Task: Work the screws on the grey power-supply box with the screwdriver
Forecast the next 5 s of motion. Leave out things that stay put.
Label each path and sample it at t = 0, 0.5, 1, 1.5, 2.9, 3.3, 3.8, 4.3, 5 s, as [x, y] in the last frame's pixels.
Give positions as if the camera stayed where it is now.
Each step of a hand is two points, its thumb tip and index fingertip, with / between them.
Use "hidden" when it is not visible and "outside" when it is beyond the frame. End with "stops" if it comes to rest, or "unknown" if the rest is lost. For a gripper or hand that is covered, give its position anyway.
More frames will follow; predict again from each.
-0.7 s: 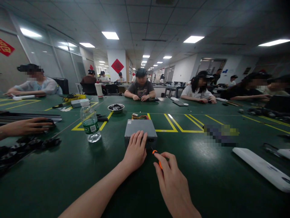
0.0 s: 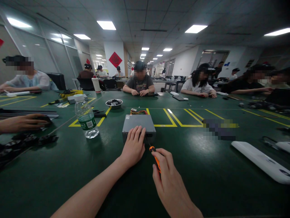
orange and black screwdriver: [154, 153] [151, 152] [152, 153] [150, 153] [152, 156] [154, 153] [151, 155] [163, 157] [163, 157]
left hand: [143, 143]/[146, 130] [143, 144]/[146, 130] [143, 143]/[146, 130] [143, 143]/[145, 129] [143, 136]/[144, 129] [143, 136]/[144, 129] [142, 136]/[144, 130] [142, 135]/[144, 129] [143, 139]/[144, 129]
right hand: [156, 163]/[153, 153] [155, 164]/[149, 155] [155, 165]/[150, 153] [154, 165]/[149, 154] [152, 166]/[152, 155] [154, 164]/[152, 157] [152, 167]/[149, 158] [166, 172]/[162, 162] [165, 170]/[161, 160]

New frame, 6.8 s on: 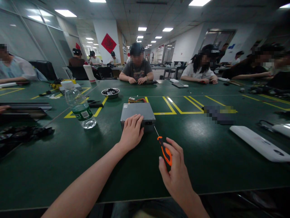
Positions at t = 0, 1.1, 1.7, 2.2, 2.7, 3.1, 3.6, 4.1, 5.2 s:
orange and black screwdriver: [162, 143] [164, 138] [159, 142] [160, 141] [161, 141] [159, 141] [160, 139] [166, 136] [162, 140]
right hand: [163, 157]/[163, 143] [167, 150]/[162, 144] [162, 166]/[156, 157] [160, 171]/[160, 155] [161, 168]/[163, 155] [160, 164]/[161, 156] [159, 158]/[158, 154] [168, 148]/[164, 136] [163, 153]/[162, 151]

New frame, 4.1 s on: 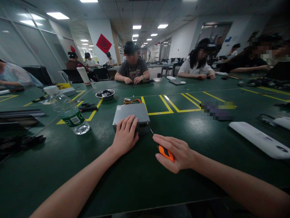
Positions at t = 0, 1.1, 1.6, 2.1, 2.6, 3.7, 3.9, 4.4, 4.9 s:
orange and black screwdriver: [157, 141] [155, 144] [154, 145] [153, 145] [154, 145] [154, 146] [154, 145] [158, 143] [157, 143]
left hand: [136, 132]/[138, 119] [136, 132]/[138, 119] [136, 132]/[137, 119] [135, 132]/[138, 119] [136, 134]/[141, 121] [140, 138]/[145, 127] [140, 139]/[145, 127] [139, 138]/[147, 127] [142, 138]/[148, 127]
right hand: [160, 154]/[155, 142] [156, 159]/[154, 157] [156, 171]/[153, 163] [156, 170]/[148, 165] [156, 168]/[152, 159] [155, 164]/[154, 166] [157, 165]/[153, 162] [155, 157]/[162, 155] [159, 162]/[156, 150]

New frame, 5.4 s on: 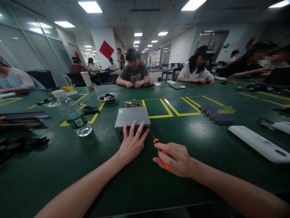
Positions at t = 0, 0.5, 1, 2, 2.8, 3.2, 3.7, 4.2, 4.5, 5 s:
orange and black screwdriver: [158, 145] [155, 148] [151, 147] [148, 146] [143, 149] [144, 150] [146, 148] stops
left hand: [143, 140]/[149, 130] [136, 139]/[144, 134] [134, 133]/[137, 122] [136, 134]/[137, 122] stops
right hand: [156, 158]/[159, 156] [158, 164]/[159, 163] [153, 163]/[153, 162] [148, 166]/[149, 160] [148, 171]/[139, 169] [147, 178]/[145, 165] [148, 174]/[148, 163] [149, 165]/[148, 157] [150, 162]/[143, 161] [150, 160]/[145, 160]

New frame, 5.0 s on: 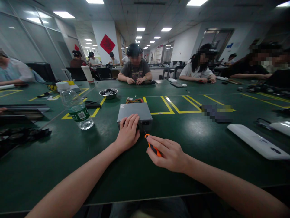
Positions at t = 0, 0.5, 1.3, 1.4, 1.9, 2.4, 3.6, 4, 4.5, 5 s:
left hand: [138, 130]/[141, 117] [138, 129]/[140, 117] [138, 127]/[141, 118] [138, 126]/[140, 118] stops
right hand: [152, 152]/[147, 152] [152, 151]/[147, 152] [153, 152]/[148, 150] [153, 150]/[148, 149] [152, 151]/[148, 151] [151, 155]/[147, 151] [149, 162]/[150, 152] [149, 162]/[141, 155] [152, 155]/[147, 154] [150, 156]/[146, 154]

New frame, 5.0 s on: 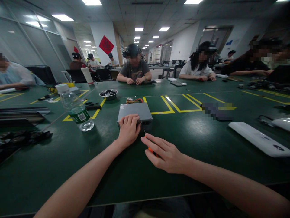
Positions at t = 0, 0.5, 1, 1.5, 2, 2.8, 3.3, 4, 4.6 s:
orange and black screwdriver: [149, 141] [151, 141] [151, 140] [162, 138] [164, 136] [163, 136] [159, 141] stops
right hand: [150, 157]/[146, 154] [151, 156]/[152, 152] [153, 152]/[153, 147] [166, 148]/[165, 148] [168, 144]/[167, 143] [165, 145]/[165, 144] [163, 163]/[159, 155] [162, 165]/[157, 154] [160, 163]/[154, 153]

